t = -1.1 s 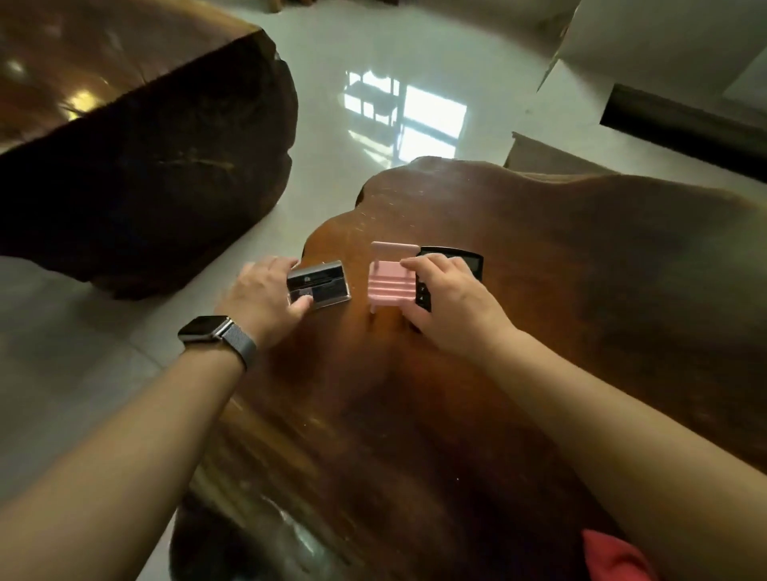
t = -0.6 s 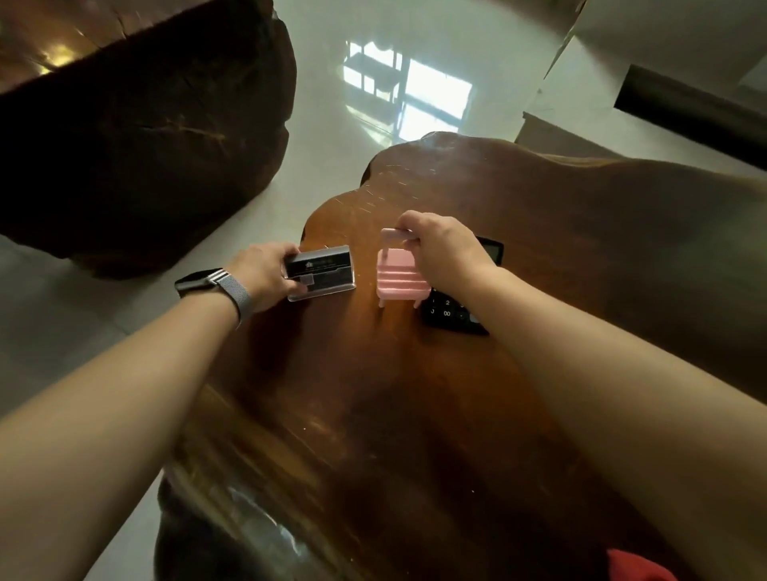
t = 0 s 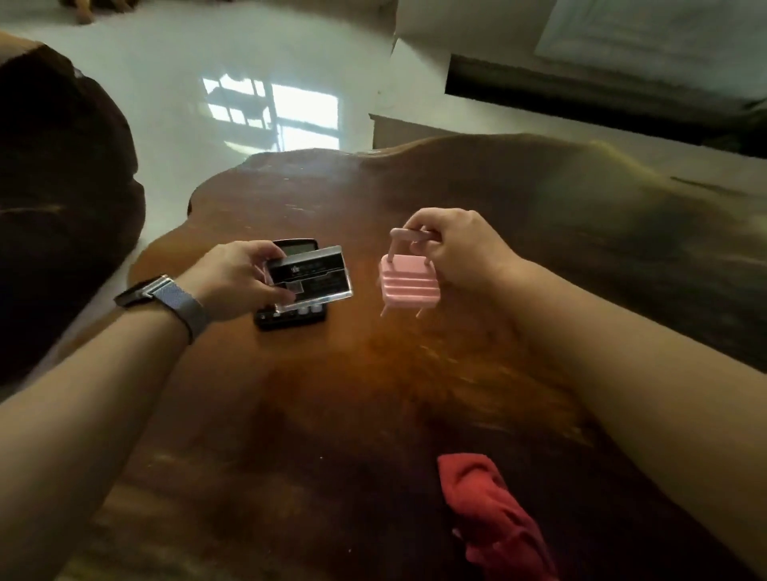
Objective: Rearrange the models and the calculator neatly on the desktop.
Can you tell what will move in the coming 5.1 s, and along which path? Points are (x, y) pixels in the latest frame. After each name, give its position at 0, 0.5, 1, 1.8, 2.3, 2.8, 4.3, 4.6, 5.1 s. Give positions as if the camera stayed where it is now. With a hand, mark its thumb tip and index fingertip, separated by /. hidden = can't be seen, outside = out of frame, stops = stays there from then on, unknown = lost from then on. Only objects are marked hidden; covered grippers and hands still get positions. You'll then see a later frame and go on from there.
clear acrylic business card holder: (310, 278) (491, 321) (483, 330) hidden hidden (482, 329) stops
pink miniature chair: (409, 276) (567, 328) (560, 337) stops
black calculator: (291, 287) (291, 287) (291, 287) (291, 287) (295, 282) (385, 267) (630, 370) stops
left hand: (292, 297)/(291, 265) (475, 330)/(479, 309) (469, 337)/(474, 310) (260, 328)/(219, 282) (239, 345)/(203, 297) (335, 343)/(308, 284) (550, 397)/(537, 374) (528, 444)/(525, 420) (474, 524)/(497, 480)
right hand: (415, 241)/(400, 234) (579, 301)/(565, 292) (567, 321)/(557, 295) (321, 266)/(325, 244) (303, 246)/(307, 244) (419, 230)/(415, 227) (666, 351)/(664, 344) (687, 377)/(702, 366) (495, 541)/(523, 518)

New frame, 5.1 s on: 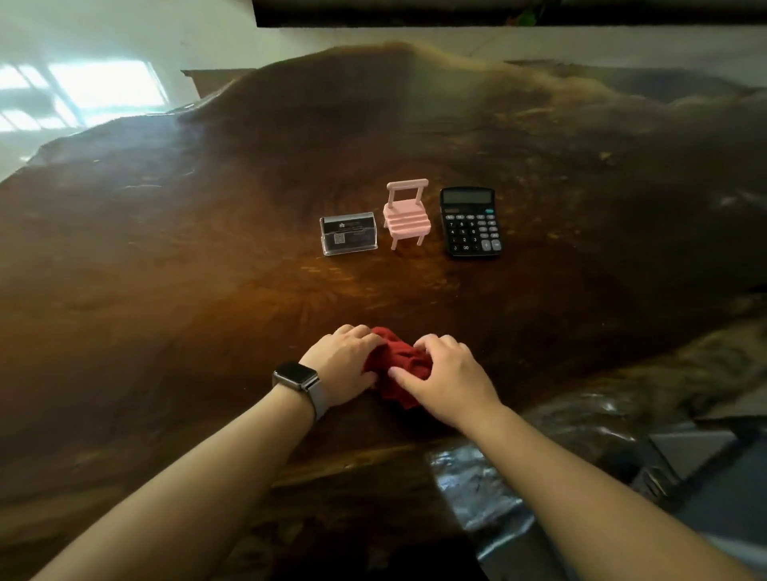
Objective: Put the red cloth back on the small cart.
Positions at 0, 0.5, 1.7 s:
red cloth: (397, 364) (403, 368) outside
left hand: (380, 371)/(389, 335) (396, 345)/(393, 347) outside
right hand: (391, 370)/(412, 350) (400, 403)/(407, 345) outside

